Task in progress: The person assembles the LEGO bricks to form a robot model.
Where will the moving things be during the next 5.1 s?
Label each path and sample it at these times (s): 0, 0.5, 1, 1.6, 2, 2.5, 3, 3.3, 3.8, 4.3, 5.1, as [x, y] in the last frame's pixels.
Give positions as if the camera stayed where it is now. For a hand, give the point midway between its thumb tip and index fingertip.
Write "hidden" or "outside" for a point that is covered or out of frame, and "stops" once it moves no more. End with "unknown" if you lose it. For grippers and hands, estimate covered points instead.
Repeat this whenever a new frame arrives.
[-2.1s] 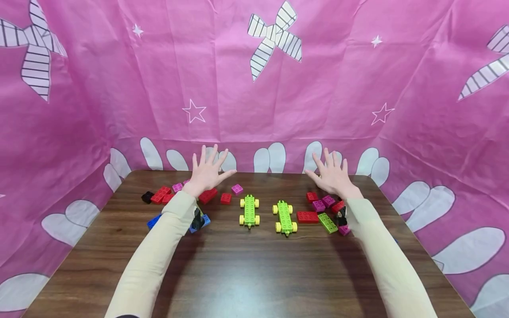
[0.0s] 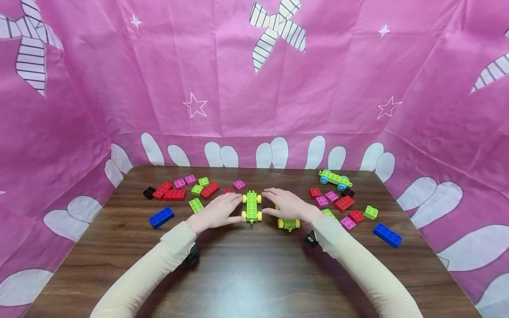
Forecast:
green toy car base with yellow wheels: [252, 207] [252, 207] [251, 207] [251, 209] [251, 210] [251, 214] [250, 217] [249, 221] [250, 225] [250, 226] [252, 229]
left hand: [248, 210] [249, 211] [249, 210] [248, 211] [249, 213] [248, 215] [248, 220] [247, 223] [247, 226] [248, 229] [250, 232]
right hand: [267, 205] [264, 207] [263, 208] [263, 210] [262, 212] [262, 216] [262, 220] [261, 224] [261, 228] [263, 234] [264, 232]

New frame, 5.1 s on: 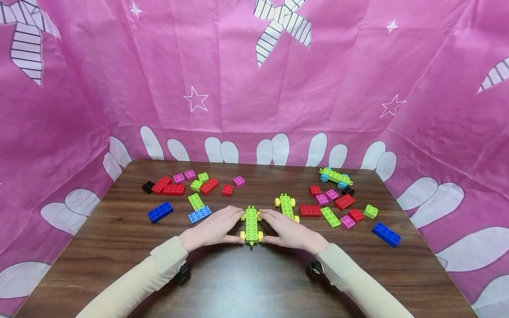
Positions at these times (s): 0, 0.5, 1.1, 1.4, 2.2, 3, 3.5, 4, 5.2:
small pink square brick: [239, 180] [239, 180] [239, 180] [239, 180] [239, 180] [241, 181] [242, 180] [242, 179] [245, 206]
left hand: [250, 229] [251, 230] [248, 223] [245, 196] [243, 184] [242, 185] [243, 185] [243, 181] [247, 209]

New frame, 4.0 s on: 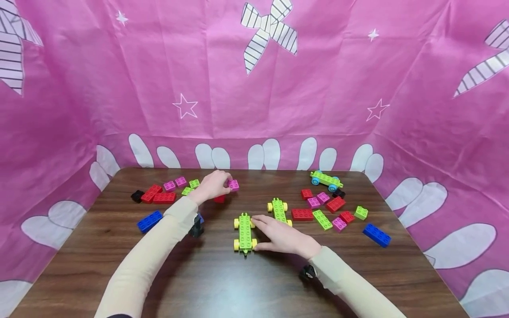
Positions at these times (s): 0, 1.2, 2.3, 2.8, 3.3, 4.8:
small pink square brick: [233, 185] [236, 211] [241, 221] stops
left hand: [235, 187] [239, 214] [244, 224] stops

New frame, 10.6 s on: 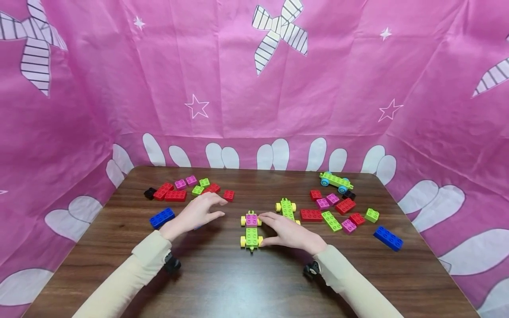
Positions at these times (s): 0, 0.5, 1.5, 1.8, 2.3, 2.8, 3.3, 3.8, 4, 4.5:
long lime green brick: [197, 207] [197, 207] [199, 209] [199, 209] [199, 209] [198, 208] [195, 203] [205, 204] [208, 205] [219, 212]
left hand: [229, 212] [208, 209] [201, 209] [202, 209] [203, 210] [200, 209] [195, 205] [206, 208] [210, 210] [223, 216]

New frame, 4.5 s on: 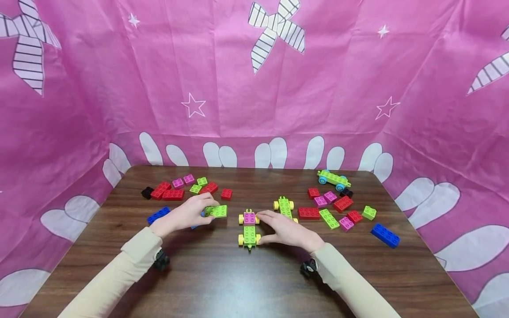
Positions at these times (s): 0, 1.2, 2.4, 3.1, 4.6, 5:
long lime green brick: [216, 211] [237, 215] [245, 215] [247, 215] stops
left hand: [220, 215] [242, 220] [251, 218] [257, 218] stops

